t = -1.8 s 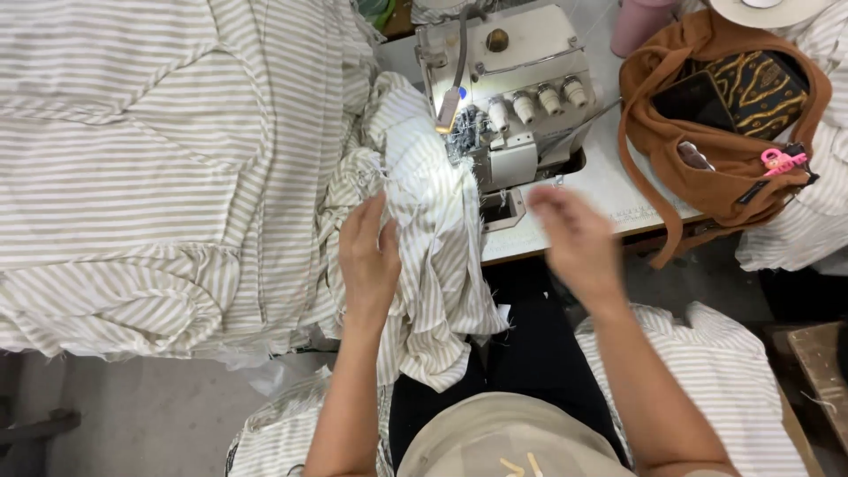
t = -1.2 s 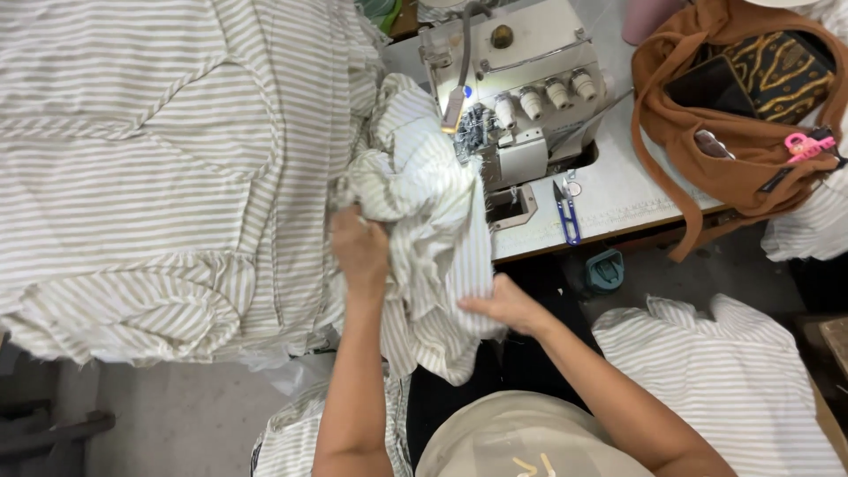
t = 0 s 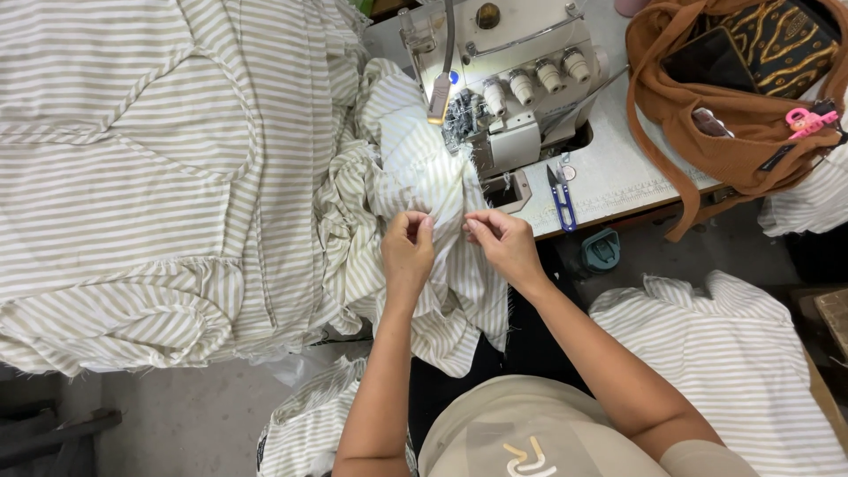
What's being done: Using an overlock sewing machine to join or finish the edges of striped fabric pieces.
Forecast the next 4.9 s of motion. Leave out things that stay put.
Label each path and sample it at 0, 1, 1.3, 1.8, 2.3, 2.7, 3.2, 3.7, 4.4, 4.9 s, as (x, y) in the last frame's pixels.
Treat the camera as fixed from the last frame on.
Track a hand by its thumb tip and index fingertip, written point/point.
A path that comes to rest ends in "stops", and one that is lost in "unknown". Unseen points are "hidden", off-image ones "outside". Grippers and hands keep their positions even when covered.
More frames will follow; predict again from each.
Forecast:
beige and white striped garment: (417, 219) (417, 223) (417, 223) (413, 220) (418, 215) (428, 220) (431, 222) (425, 213) (441, 218) (457, 222)
left hand: (429, 221)/(428, 222) (430, 191)/(435, 201) (429, 188)/(428, 196) (448, 204)/(448, 197) (468, 247)/(454, 222) (461, 246)/(422, 221) (462, 251)/(414, 221) (449, 249)/(398, 217) unknown
right hand: (470, 223)/(461, 219) (447, 209)/(439, 209) (457, 205)/(450, 202) (454, 191)/(453, 186) (541, 271)/(539, 281) (606, 267)/(606, 266) (605, 264)/(622, 257) (696, 239)/(701, 242) (815, 227)/(814, 226) (528, 236)/(527, 237)

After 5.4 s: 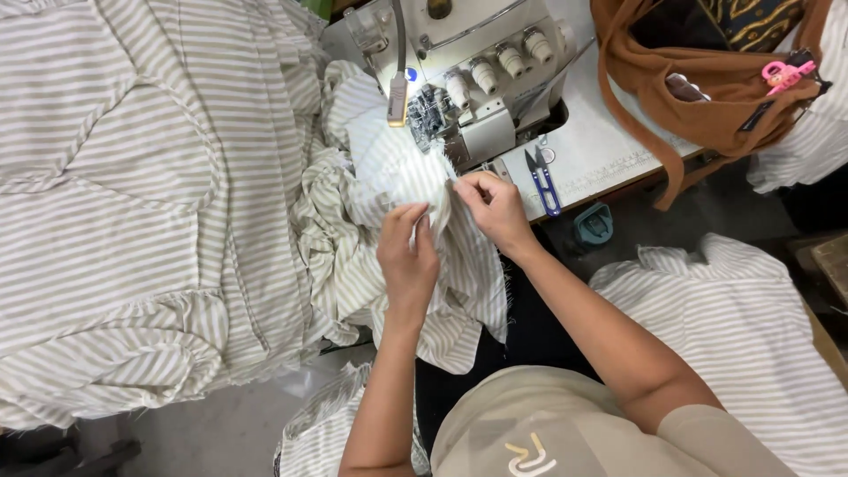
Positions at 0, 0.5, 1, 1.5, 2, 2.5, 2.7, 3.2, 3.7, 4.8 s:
left hand: (423, 216)/(427, 204) (414, 182)/(426, 166) (432, 196)/(444, 171) (435, 195)/(448, 174) (436, 193)/(449, 177) (410, 197)/(420, 177) (412, 253)/(362, 228) (366, 242)/(364, 231) (461, 219)/(441, 211) (434, 174)/(434, 176)
right hand: (457, 182)/(456, 191) (442, 180)/(449, 191) (451, 183)/(451, 194) (441, 187)/(449, 185) (448, 182)/(443, 190) (444, 198)/(444, 204) (456, 271)/(459, 276) (490, 286)/(494, 287) (458, 231)/(454, 229) (432, 215)/(440, 226)

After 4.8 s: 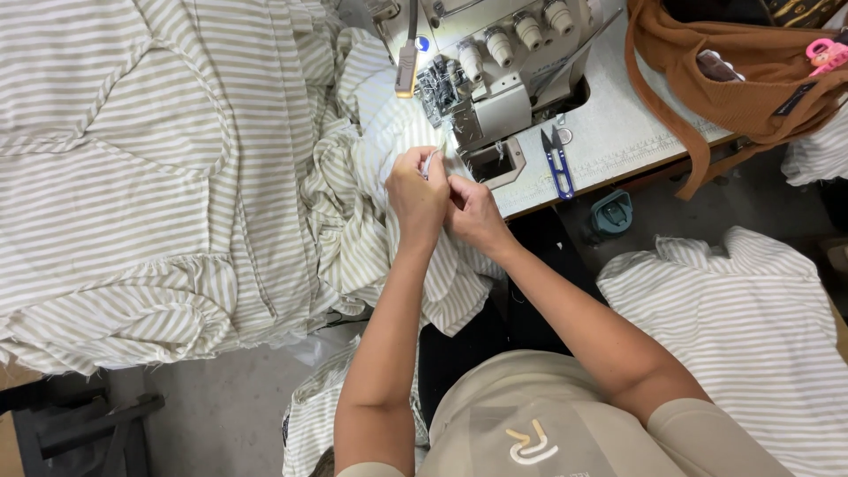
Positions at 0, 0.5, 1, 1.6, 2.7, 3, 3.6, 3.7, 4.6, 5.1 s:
left hand: (437, 153)/(437, 155) (435, 160)/(433, 158) (450, 193)/(449, 186) (463, 209)/(464, 210) (449, 161)/(451, 140) (445, 156)/(448, 137) (385, 208)/(399, 207) (416, 199)/(421, 198) (415, 191)/(431, 186) (405, 186)/(424, 181)
right hand: (434, 195)/(442, 207) (441, 198)/(447, 199) (453, 194)/(442, 194) (457, 182)/(451, 187) (455, 158)/(449, 173) (455, 157)/(452, 172) (458, 163)/(460, 176) stops

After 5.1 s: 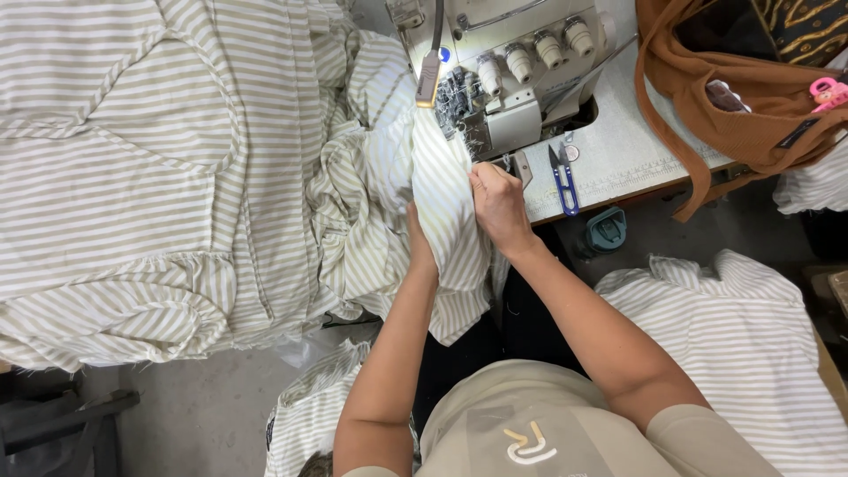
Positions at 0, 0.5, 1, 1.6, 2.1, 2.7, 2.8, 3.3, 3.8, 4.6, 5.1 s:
beige and white striped garment: (417, 186) (416, 187) (419, 190) (409, 187) (405, 182) (407, 186) (405, 188) (400, 200) (406, 206) (411, 199) (408, 193)
left hand: (410, 192)/(429, 188) (440, 195)/(439, 209) (409, 167)/(410, 173) (443, 166)/(452, 146) (445, 156)/(450, 145) (438, 145)/(442, 141) (439, 148)/(440, 137) (307, 198)/(304, 191) (461, 246)/(451, 237) (418, 223)/(426, 213) (460, 237)/(474, 226)
right hand: (466, 173)/(471, 183) (463, 176)/(471, 185) (469, 172)/(473, 184) (465, 176)/(463, 182) (470, 172)/(464, 175) (467, 162)/(463, 171) (467, 162)/(464, 174) (462, 277)/(462, 275) (482, 290)/(491, 296) (506, 248)/(508, 248) (471, 169)/(472, 173)

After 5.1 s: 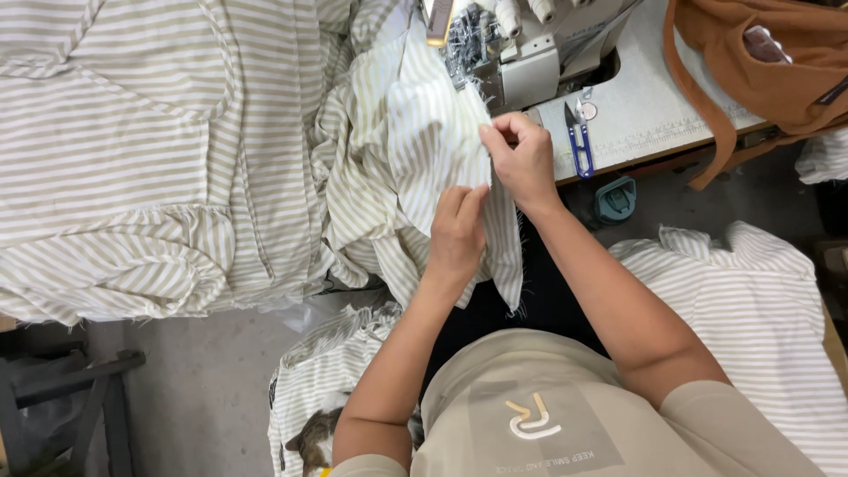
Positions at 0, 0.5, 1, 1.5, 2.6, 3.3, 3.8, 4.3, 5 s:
beige and white striped garment: (417, 152) (421, 150) (419, 152) (418, 156) (424, 175) (433, 199) (443, 232) (449, 247) (430, 293)
left hand: (470, 200)/(485, 189) (472, 132)/(470, 114) (452, 118)/(455, 103) (493, 269)/(485, 256) (485, 299)/(488, 298) (511, 379)/(532, 385) (527, 396)/(546, 410) (533, 420)/(551, 422) (379, 418)/(383, 424)
right hand: (485, 128)/(486, 132) (481, 141)/(485, 153) (480, 125)/(481, 135) (487, 257)/(481, 258) (515, 339)/(505, 336) (540, 367)/(543, 339) (540, 387)/(543, 371) (544, 404)/(533, 384) (506, 326)/(487, 299)

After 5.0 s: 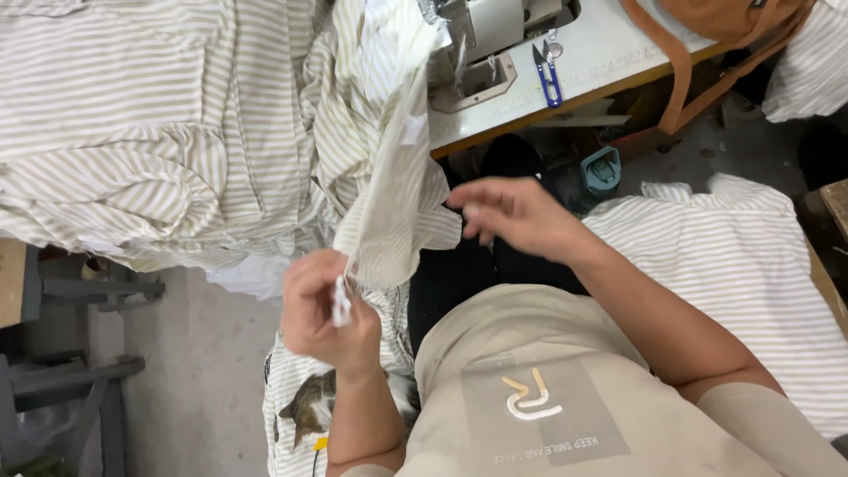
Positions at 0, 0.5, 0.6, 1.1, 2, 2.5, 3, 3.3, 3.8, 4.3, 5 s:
beige and white striped garment: (384, 139) (385, 131) (389, 129) (401, 114) (400, 113) (400, 109) (393, 100) (396, 98) (398, 105) stops
left hand: (341, 259)/(346, 272) (463, 301)/(471, 305) (460, 292)/(460, 296) (492, 275)/(488, 272) (489, 281)/(486, 280) (453, 184)/(463, 179) (448, 85)/(444, 61) (378, 63)/(379, 48) (369, 80)/(369, 74) (371, 82)/(351, 54) (385, 73)/(382, 67)
right hand: (468, 212)/(451, 195) (442, 123)/(432, 127) (459, 121)/(447, 121) (462, 141)/(456, 136) (447, 81)/(448, 83) (451, 85)/(446, 90) (452, 88)/(444, 91) (448, 74)/(442, 79) (446, 80)/(445, 84) (447, 73)/(445, 84) (448, 73)/(446, 83)

